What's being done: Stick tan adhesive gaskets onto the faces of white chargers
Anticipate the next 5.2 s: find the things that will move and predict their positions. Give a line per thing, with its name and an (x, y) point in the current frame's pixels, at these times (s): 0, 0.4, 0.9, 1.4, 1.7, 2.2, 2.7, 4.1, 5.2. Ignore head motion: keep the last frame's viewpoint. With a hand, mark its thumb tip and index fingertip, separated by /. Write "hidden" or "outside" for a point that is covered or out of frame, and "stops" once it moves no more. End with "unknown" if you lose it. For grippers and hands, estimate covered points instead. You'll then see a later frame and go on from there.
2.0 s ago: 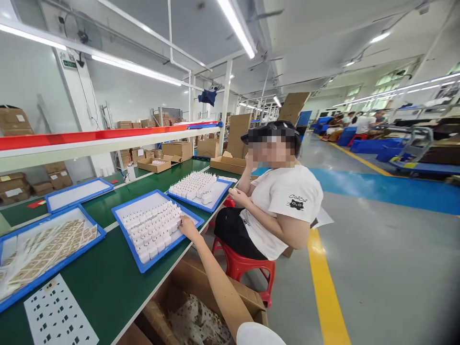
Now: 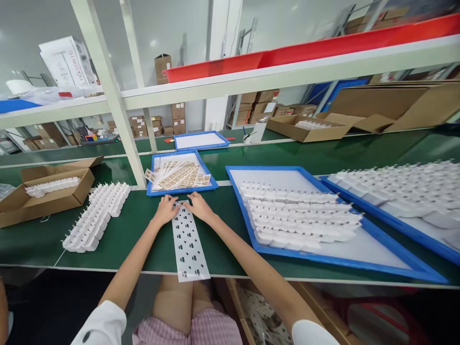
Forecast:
white backing sheet with cutouts: (188, 241) (194, 253) (205, 257) (201, 258) (202, 257) (195, 252) (195, 253) (190, 226) (190, 226)
tan adhesive gasket: hidden hidden (182, 209) (181, 209) (178, 212) (171, 218) (171, 219) (169, 209) (194, 240)
left hand: (180, 206)/(178, 198) (182, 210)/(182, 205) (184, 209)/(182, 205) (181, 205)/(180, 203) (180, 205)/(176, 213) (179, 208)/(170, 214) (178, 210)/(173, 216) (121, 219)/(118, 211) (121, 220)/(118, 213)
right hand: (183, 203)/(183, 199) (185, 209)/(184, 205) (183, 206)/(185, 206) (183, 206)/(184, 209) (178, 210)/(178, 213) (173, 215)/(175, 217) (174, 215)/(175, 217) (171, 205)/(174, 211) (193, 239)/(199, 244)

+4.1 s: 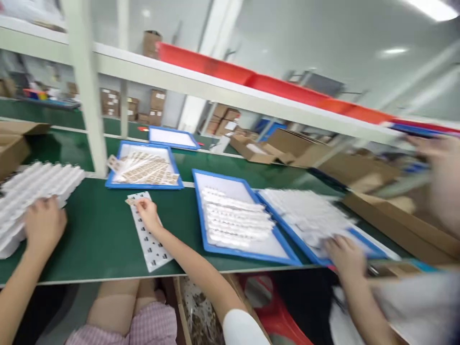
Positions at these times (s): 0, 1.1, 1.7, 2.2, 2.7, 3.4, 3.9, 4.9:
tan adhesive gasket: (132, 201) (153, 236) (149, 236) (164, 220) (159, 248) (167, 267) (170, 280) (153, 294)
white charger: hidden (63, 201) (78, 213) (90, 222) (119, 245) (145, 282) (145, 286) (146, 286)
right hand: (135, 198)/(137, 204) (152, 236)/(157, 241) (150, 237)/(155, 240) (166, 223)/(168, 228) (162, 248)/(166, 260) (168, 270)/(170, 286) (172, 280)/(176, 300) (159, 296)/(161, 311)

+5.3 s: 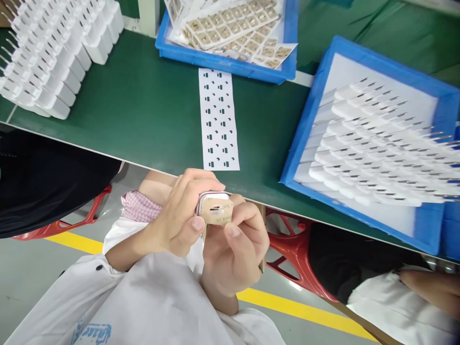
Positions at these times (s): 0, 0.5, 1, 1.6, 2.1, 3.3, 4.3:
tan adhesive gasket: (217, 211) (219, 212) (218, 210) (219, 208) (217, 202) (207, 183) (191, 188)
white charger: (211, 202) (211, 203) (212, 202) (214, 200) (214, 197) (207, 185) (191, 187)
left hand: (211, 227)/(229, 193) (211, 229)/(229, 193) (213, 228)/(229, 191) (213, 224)/(231, 189) (222, 221)/(228, 186) (181, 196)/(208, 177) (210, 185)/(196, 179)
right hand: (227, 218)/(225, 232) (229, 219)/(227, 233) (228, 217)/(227, 231) (229, 214)/(229, 228) (226, 208)/(227, 222) (204, 174)/(209, 192) (231, 179)/(206, 191)

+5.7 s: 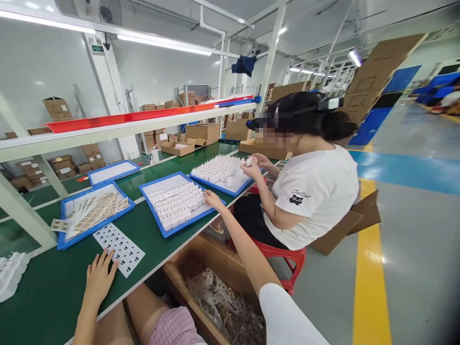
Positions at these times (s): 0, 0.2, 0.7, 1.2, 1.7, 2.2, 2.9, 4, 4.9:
white backing sheet with cutouts: (119, 248) (119, 248) (117, 253) (121, 256) (187, 282) hidden hidden hidden hidden
white charger: hidden hidden hidden hidden hidden outside (72, 292) (89, 249) (76, 260)
sheet of tan gaskets: hidden hidden hidden hidden hidden hidden (105, 219) (130, 279) (125, 227)
left hand: (114, 260)/(113, 251) (114, 260)/(113, 251) (111, 267)/(113, 252) (118, 268)/(119, 256) (141, 292)/(145, 287) (16, 284)/(8, 283) (72, 301)/(68, 291) (95, 247)/(90, 244) (75, 237)/(83, 246)

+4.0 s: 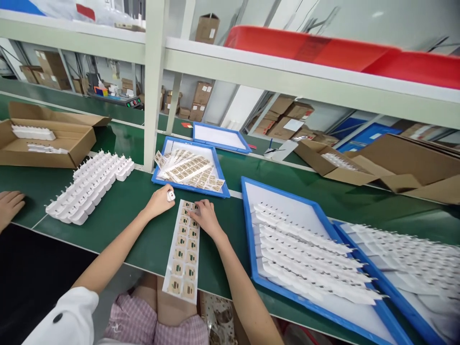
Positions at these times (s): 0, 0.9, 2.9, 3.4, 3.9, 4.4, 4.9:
white charger: (170, 196) (160, 200) (171, 215) (168, 221) (164, 230) (159, 241) (189, 310)
sheet of tan gaskets: (184, 251) (216, 211) (189, 229) (198, 241) (195, 235) (191, 229) (191, 229)
tan adhesive gasket: hidden hidden hidden hidden (186, 255) (206, 223) (208, 313)
left hand: (175, 198)/(173, 192) (171, 182)/(169, 191) (185, 206)/(183, 213) unknown
right hand: (188, 209)/(191, 203) (244, 235)/(253, 236) (183, 213)/(183, 213) (190, 219)/(189, 224) (190, 247)/(195, 253) (213, 226)/(211, 234) (218, 313)/(214, 331)

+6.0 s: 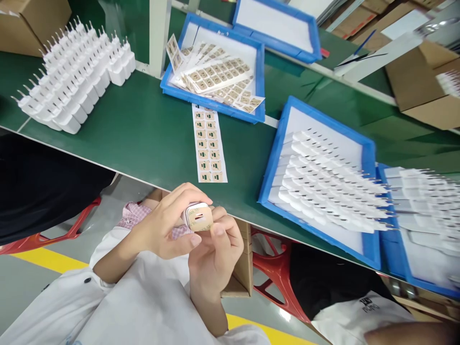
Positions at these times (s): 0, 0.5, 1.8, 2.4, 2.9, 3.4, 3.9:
white charger: (195, 216) (196, 216) (198, 218) (197, 215) (194, 209) (188, 207) (189, 204)
tan adhesive gasket: (201, 218) (200, 219) (201, 221) (200, 217) (194, 207) (188, 208) (191, 205)
left hand: (210, 249)/(214, 207) (210, 246)/(214, 207) (212, 247)/(214, 212) (214, 238)/(213, 211) (203, 213)/(210, 205) (172, 191)/(199, 199) (167, 210)/(192, 197)
right hand: (215, 220)/(209, 239) (214, 219)/(209, 237) (217, 222)/(209, 241) (213, 217)/(209, 237) (202, 215)/(213, 218) (198, 208)/(194, 211) (186, 195)/(195, 207)

